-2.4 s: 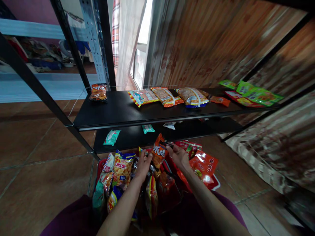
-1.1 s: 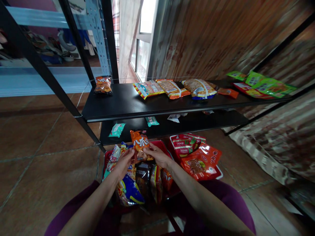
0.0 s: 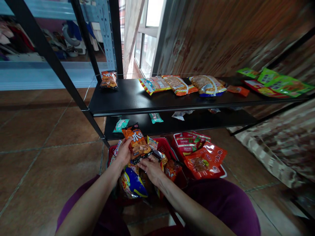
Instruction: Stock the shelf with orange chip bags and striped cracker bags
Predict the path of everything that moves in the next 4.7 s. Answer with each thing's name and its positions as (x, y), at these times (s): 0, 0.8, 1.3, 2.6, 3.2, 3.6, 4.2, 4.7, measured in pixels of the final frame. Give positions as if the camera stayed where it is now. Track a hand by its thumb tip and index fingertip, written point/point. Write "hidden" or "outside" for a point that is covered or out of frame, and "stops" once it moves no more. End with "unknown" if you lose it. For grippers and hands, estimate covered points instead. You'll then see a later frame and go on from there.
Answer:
orange chip bag: (137, 143) (137, 149) (141, 149) (139, 140) (143, 135) (143, 136) (137, 133) (135, 134)
left hand: (133, 136)/(132, 137) (131, 134)/(132, 135) (131, 134)/(129, 136) (134, 140)/(137, 140) (140, 144)/(140, 140) (142, 146)/(140, 140) (138, 142)/(134, 139) (138, 143)/(133, 139)
right hand: (139, 159)/(144, 159) (143, 133)/(146, 134) (143, 129)/(146, 132) (145, 130)/(146, 131) (146, 127)/(146, 128) (146, 128)/(146, 129) (145, 132)/(144, 134) (140, 147)/(144, 149)

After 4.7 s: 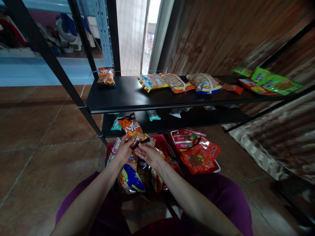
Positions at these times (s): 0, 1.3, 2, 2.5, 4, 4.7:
orange chip bag: (133, 130) (133, 131) (137, 132) (139, 135) (136, 141) (135, 145)
left hand: (136, 139)/(131, 136) (133, 141)/(130, 136) (134, 139)/(132, 136) (136, 142)/(132, 134) (125, 131)/(127, 129) (125, 134)/(122, 131)
right hand: (138, 143)/(142, 146) (145, 144)/(149, 145) (147, 145)/(148, 146) (147, 152)/(148, 152) (150, 152)/(154, 153) (149, 154)/(153, 156)

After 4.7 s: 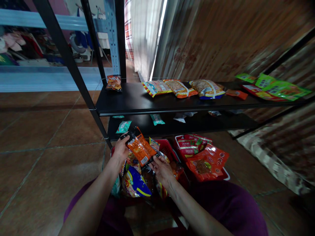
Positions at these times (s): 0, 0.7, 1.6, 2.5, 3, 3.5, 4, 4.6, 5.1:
orange chip bag: (140, 147) (141, 146) (140, 147) (139, 145) (139, 145) (144, 141) (139, 141) (140, 141) (144, 127)
left hand: (130, 136)/(128, 133) (129, 133)/(129, 131) (124, 134)/(129, 133) (124, 136)/(130, 136) (124, 135)/(132, 135) (133, 138)/(135, 138) (135, 140)/(136, 140) (143, 152)/(140, 140) (145, 137)/(137, 123)
right hand: (154, 157)/(158, 159) (153, 156)/(158, 160) (153, 155)/(157, 158) (148, 160)/(147, 147) (146, 163)/(144, 147) (153, 154)/(149, 148) (149, 154)/(149, 151) (149, 154)/(148, 152) (152, 140)/(149, 136)

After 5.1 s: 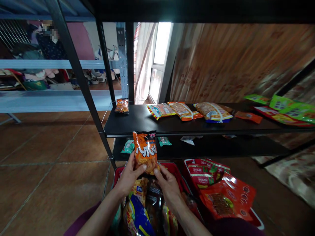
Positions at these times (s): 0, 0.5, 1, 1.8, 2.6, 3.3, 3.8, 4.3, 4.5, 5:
orange chip bag: (146, 152) (146, 153) (137, 123) (132, 117) (132, 119) (124, 107) (122, 111) stops
left hand: (146, 164)/(140, 147) (148, 168)/(143, 150) (137, 135)/(132, 126) (133, 132)/(129, 119) (130, 137)/(127, 121) (122, 120)/(119, 107) (117, 121)/(117, 112) (116, 119)/(117, 111) (115, 117)/(115, 114) (118, 115)/(117, 110)
right hand: (154, 168)/(151, 162) (153, 168)/(152, 163) (143, 138)/(142, 134) (138, 131)/(138, 125) (137, 131)/(137, 130) (131, 116)/(132, 111) (127, 119)/(126, 113) unknown

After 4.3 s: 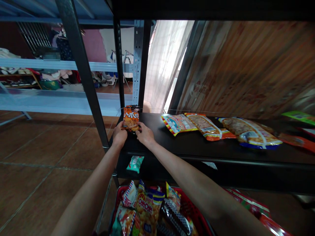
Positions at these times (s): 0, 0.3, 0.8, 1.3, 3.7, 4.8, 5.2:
orange chip bag: hidden hidden hidden hidden (183, 224) (168, 223) (166, 213)
left hand: (124, 130)/(126, 122) (123, 129)/(123, 125) (127, 128)/(127, 121) (127, 130)/(126, 122) (159, 207)/(166, 203) (161, 235)/(158, 201) (154, 229)/(152, 194)

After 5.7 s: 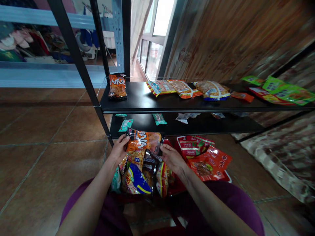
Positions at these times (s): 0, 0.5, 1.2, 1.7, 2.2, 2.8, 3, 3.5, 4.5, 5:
orange chip bag: (144, 142) (139, 159) (141, 161) (143, 147) (146, 148) (144, 144) (143, 146) (137, 141) (144, 141) (134, 138)
left hand: (131, 137)/(129, 135) (132, 140)/(132, 141) (138, 140)/(138, 140) (138, 148)/(139, 139) (138, 151)/(140, 141) (136, 147)/(138, 141) (136, 150)/(140, 144) (136, 146)/(136, 142) (136, 143)/(141, 145) (133, 140)/(135, 139)
right hand: (160, 147)/(162, 148) (155, 176)/(152, 163) (144, 141)/(146, 139) (151, 134)/(155, 134) (152, 134)/(152, 132) (148, 126)/(149, 126) (144, 126)/(145, 127) (142, 131)/(143, 130) (146, 129)/(149, 131) (153, 139)/(149, 145)

